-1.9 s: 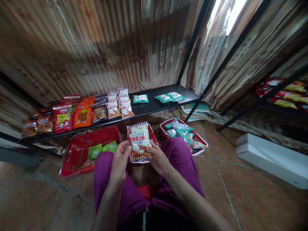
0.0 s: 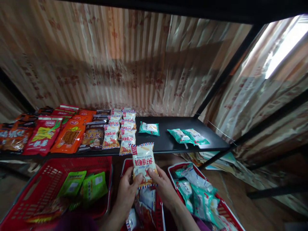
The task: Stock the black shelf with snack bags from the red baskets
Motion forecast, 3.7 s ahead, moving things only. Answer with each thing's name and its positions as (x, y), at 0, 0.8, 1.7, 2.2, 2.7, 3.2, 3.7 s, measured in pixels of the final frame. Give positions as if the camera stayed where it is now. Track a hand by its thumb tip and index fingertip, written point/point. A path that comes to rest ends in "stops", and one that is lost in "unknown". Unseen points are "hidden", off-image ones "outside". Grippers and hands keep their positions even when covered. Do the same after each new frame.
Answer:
cream snack bag with striped edges: (144, 165) (136, 155) (144, 152) (142, 151) (143, 151) stops
teal and white snack bag: (149, 128) (149, 128) (149, 128) (149, 128) (150, 127) (165, 128) (166, 128)
left hand: (143, 173)/(142, 168) (131, 161)/(131, 153) (138, 158)/(136, 151) (136, 156)/(134, 150) (138, 156)/(135, 150) (140, 157)/(137, 152) (141, 157)/(137, 151)
right hand: (150, 170)/(144, 165) (138, 161)/(137, 156) (147, 157)/(145, 153) (154, 146)/(156, 140) (152, 134)/(150, 127) (158, 134)/(159, 130) (152, 152)/(151, 146)

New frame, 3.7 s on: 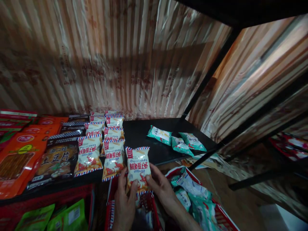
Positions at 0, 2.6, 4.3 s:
cream snack bag with striped edges: (139, 169) (127, 119) (127, 119)
left hand: (133, 180)/(126, 169) (148, 143)/(146, 137) outside
right hand: (149, 174)/(145, 162) (137, 125)/(137, 122) (155, 203)/(150, 199)

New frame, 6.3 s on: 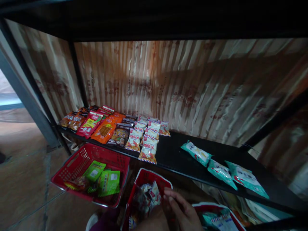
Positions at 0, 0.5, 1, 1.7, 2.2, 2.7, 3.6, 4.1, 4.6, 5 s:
cream snack bag with striped edges: hidden hidden hidden hidden hidden hidden hidden hidden (153, 197) (161, 202)
right hand: (169, 198)/(166, 194) (158, 186)/(154, 189) (164, 182)/(160, 184) (158, 181)/(155, 181) (162, 176)/(159, 174) (159, 158)/(159, 152) (161, 185)/(158, 178) (159, 215)/(157, 209) (157, 207)/(156, 204) (168, 191)/(167, 190)

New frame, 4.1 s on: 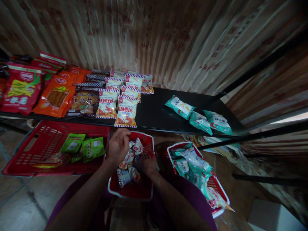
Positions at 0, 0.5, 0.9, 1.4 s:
cream snack bag with striped edges: hidden (136, 155) (144, 161) (150, 162)
left hand: (124, 135)/(130, 135) (134, 150)/(138, 148) (145, 165)/(147, 151) (151, 158)/(147, 153)
right hand: (143, 162)/(141, 158) (141, 159)/(140, 157) (151, 150)/(149, 149) (159, 152)/(154, 150)

